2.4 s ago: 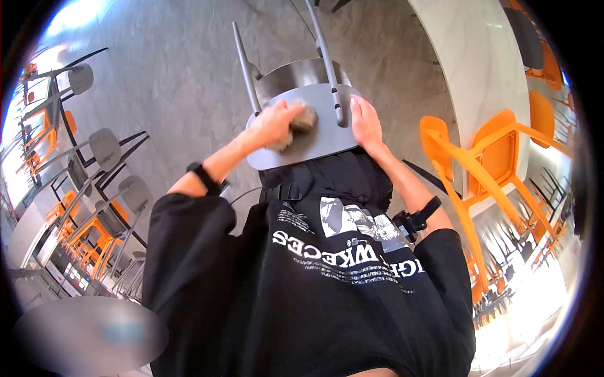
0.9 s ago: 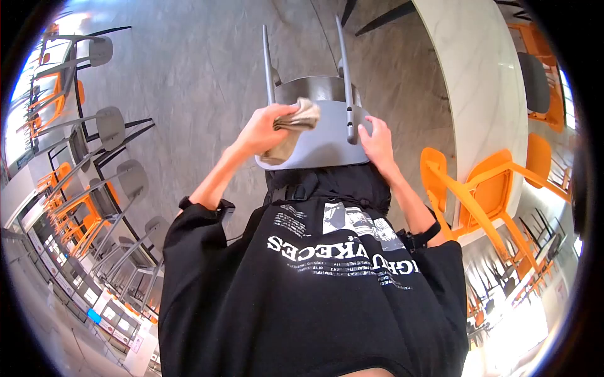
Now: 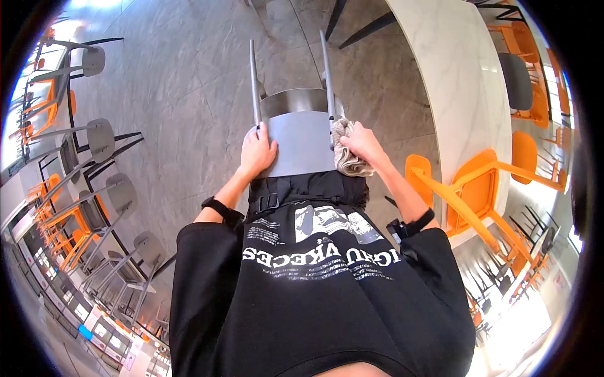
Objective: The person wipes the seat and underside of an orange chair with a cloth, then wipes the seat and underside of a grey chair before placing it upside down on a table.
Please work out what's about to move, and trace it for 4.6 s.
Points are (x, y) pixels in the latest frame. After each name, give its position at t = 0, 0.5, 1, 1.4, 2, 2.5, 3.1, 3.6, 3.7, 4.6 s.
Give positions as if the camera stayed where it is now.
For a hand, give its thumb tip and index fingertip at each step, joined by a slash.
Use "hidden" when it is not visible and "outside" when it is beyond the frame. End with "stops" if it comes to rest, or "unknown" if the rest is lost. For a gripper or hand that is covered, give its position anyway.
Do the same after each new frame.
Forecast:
beige cleaning cloth: (347, 149) (352, 140) (346, 122) (343, 149) (370, 152) (360, 147) (352, 123) (344, 115) (348, 119) (240, 139)
left hand: (272, 141)/(260, 122) (273, 143)/(265, 126) (270, 142)/(267, 127) (265, 137)/(274, 127) (267, 143)/(277, 131) (266, 144)/(277, 132) (267, 142)/(278, 132) (268, 143)/(277, 133) (268, 144)/(276, 134) (242, 146)/(231, 132)
right hand: (343, 140)/(355, 131) (353, 129)/(349, 116) (343, 112)/(344, 107) (341, 145)/(322, 133) (376, 153)/(360, 153) (364, 143)/(350, 142) (346, 112)/(339, 108) (341, 100)/(339, 101) (349, 102)/(348, 104) (330, 122)/(335, 108)

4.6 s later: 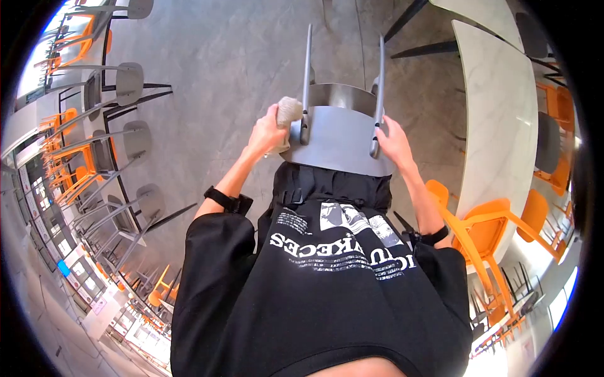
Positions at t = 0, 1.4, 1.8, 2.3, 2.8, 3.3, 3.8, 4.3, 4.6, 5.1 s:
grey plastic chair: (340, 114) (344, 114) (341, 111) (339, 111) (336, 116) (334, 126) (336, 131) (331, 133) (338, 135) (328, 103)
beige cleaning cloth: (285, 119) (334, 134) (281, 131) (283, 132) (267, 124) (292, 131) (271, 117) (287, 103) (306, 110) (284, 96)
left hand: (286, 127)/(277, 109) (320, 138)/(330, 126) (266, 136)/(277, 127) (270, 139)/(280, 131) (269, 120)/(264, 116) (282, 139)/(294, 121) (286, 111)/(285, 99) (279, 91)/(295, 93) (295, 99)/(311, 99) (267, 93)/(286, 84)
right hand: (379, 129)/(385, 116) (385, 146)/(387, 138) (385, 141)/(385, 134) (385, 142)/(384, 135) (382, 150)/(383, 142) (384, 136)/(384, 138) (376, 137)/(384, 140) (370, 118)/(371, 124) (369, 119)/(371, 130) (368, 92)/(375, 107)

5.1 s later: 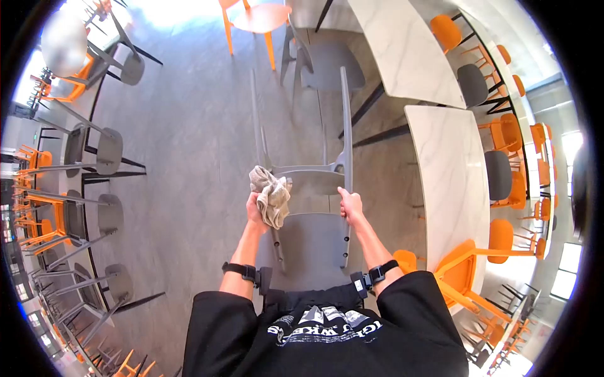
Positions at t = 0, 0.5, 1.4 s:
grey plastic chair: (308, 200) (313, 194) (351, 230)
beige cleaning cloth: (271, 195) (265, 203) (291, 203)
left hand: (257, 192)/(273, 184) (251, 205)/(269, 191) (273, 197)/(303, 185)
right hand: (339, 187)/(346, 199) (357, 183)/(361, 194) (387, 252)/(381, 262)

